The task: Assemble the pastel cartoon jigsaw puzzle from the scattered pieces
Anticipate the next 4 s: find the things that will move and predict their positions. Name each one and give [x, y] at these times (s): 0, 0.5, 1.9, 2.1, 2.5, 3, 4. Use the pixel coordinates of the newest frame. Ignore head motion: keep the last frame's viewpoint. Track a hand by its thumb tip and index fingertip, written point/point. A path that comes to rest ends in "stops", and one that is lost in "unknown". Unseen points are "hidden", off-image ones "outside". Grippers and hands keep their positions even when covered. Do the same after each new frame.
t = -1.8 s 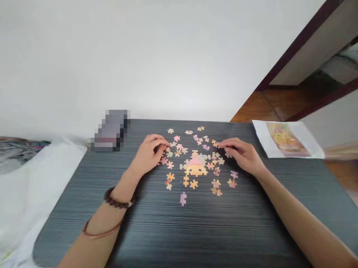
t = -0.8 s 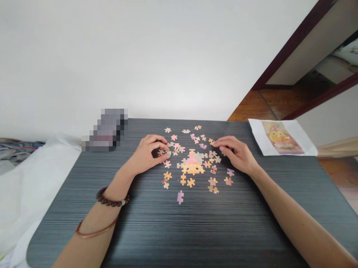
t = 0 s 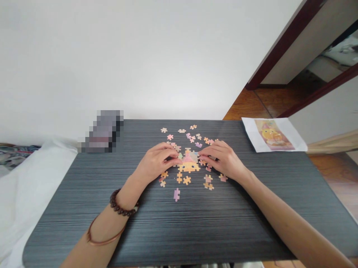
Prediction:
gray-green puzzle piece: [180, 156] [191, 164] [200, 153] stops
left hand: [183, 161]/[178, 159] [193, 170]/[188, 166] [192, 163]/[198, 158] [191, 164]/[198, 158] [192, 164]/[197, 158] [193, 166]/[193, 156] [172, 150]/[176, 146]
right hand: [201, 157]/[197, 157] [194, 165]/[190, 163] [203, 149]/[197, 151] [203, 150]/[197, 151] [205, 152]/[199, 155] [211, 147]/[201, 150] [215, 141]/[210, 140]

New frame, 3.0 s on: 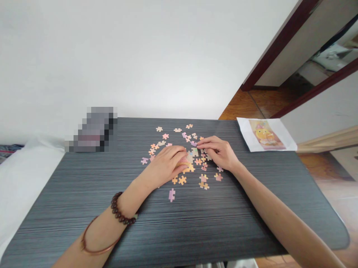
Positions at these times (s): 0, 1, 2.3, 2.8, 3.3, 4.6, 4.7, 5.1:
gray-beige edge puzzle piece: hidden hidden hidden hidden hidden [167, 144] [170, 147] [175, 153]
left hand: [188, 166]/[188, 156] [167, 150]/[172, 146] [169, 153]/[175, 150] [169, 154]/[174, 151] [167, 152]/[173, 148] [163, 147]/[171, 140] [167, 148]/[172, 144] [178, 159]/[171, 158]
right hand: [207, 147]/[197, 150] [210, 141]/[205, 140] [211, 150]/[207, 149] [210, 149]/[207, 148] [210, 148]/[208, 149] [213, 144]/[209, 142] [213, 144]/[209, 143] [202, 153]/[198, 153]

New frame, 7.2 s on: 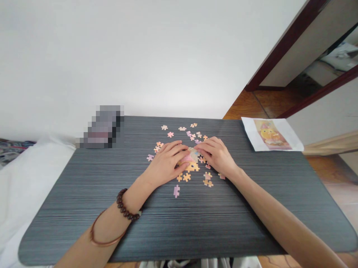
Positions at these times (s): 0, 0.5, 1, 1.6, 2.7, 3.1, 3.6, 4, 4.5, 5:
left hand: [188, 162]/[191, 153] [189, 163]/[192, 151] [189, 161]/[193, 155] [189, 161]/[194, 155] [190, 161]/[193, 159] [192, 164]/[196, 160] [207, 183]/[213, 171] [208, 186]/[212, 173] [190, 170]/[194, 151] [190, 169]/[190, 152]
right hand: [198, 150]/[194, 150] [199, 149]/[194, 150] [199, 149]/[196, 150] [201, 151]/[197, 149] [227, 132]/[215, 146] [228, 133]/[224, 148] [235, 138]/[214, 143] [235, 134]/[215, 142] [206, 152]/[204, 150] [196, 167]/[194, 151]

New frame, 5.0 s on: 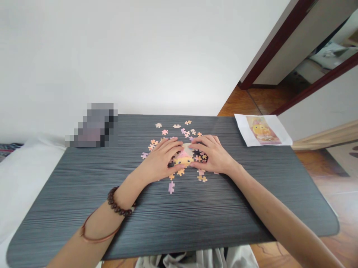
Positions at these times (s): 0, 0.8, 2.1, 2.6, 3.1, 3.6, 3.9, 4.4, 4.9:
left hand: [184, 166]/[184, 150] [178, 159]/[183, 152] [167, 146]/[171, 137] [168, 146]/[169, 138] [170, 147]/[172, 144] [170, 148]/[174, 145] [170, 146]/[172, 146] [189, 176]/[194, 169] [192, 178]/[196, 176]
right hand: [190, 164]/[188, 148] [193, 158]/[187, 155] [205, 140]/[199, 139] [206, 138]/[201, 136] stops

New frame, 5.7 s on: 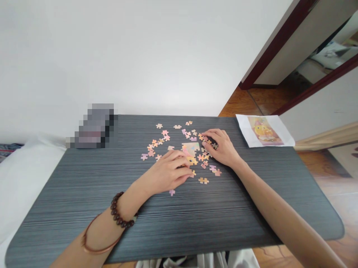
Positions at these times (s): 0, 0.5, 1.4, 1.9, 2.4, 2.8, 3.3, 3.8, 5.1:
orange puzzle piece: hidden hidden hidden hidden hidden [158, 145] [158, 145] [157, 146] [173, 149]
left hand: [190, 175]/[192, 176] [181, 162]/[185, 162] [177, 159]/[178, 154] [162, 147]/[165, 145] [154, 144]/[160, 143] [148, 146]/[158, 142] [154, 152]/[158, 141] [158, 150]/[158, 146] [171, 151]/[173, 148]
right hand: [204, 143]/[201, 137] [204, 143]/[200, 137] [201, 150]/[198, 151] [208, 140]/[203, 139] stops

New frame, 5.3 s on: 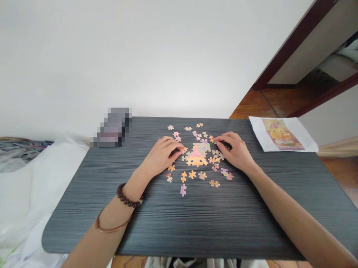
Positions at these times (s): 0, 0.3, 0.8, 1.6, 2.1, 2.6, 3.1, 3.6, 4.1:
orange puzzle piece: [185, 150] [180, 151] [182, 150] [182, 150] [182, 150] [185, 157] [188, 165] [186, 168] [186, 168]
left hand: [182, 151]/[184, 150] [178, 153]/[182, 149] [176, 148]/[180, 146] [173, 145]/[178, 143] [179, 149]/[180, 148] [179, 147]/[178, 149] [188, 165]/[188, 165] [176, 147]/[180, 142] [183, 155]/[189, 150]

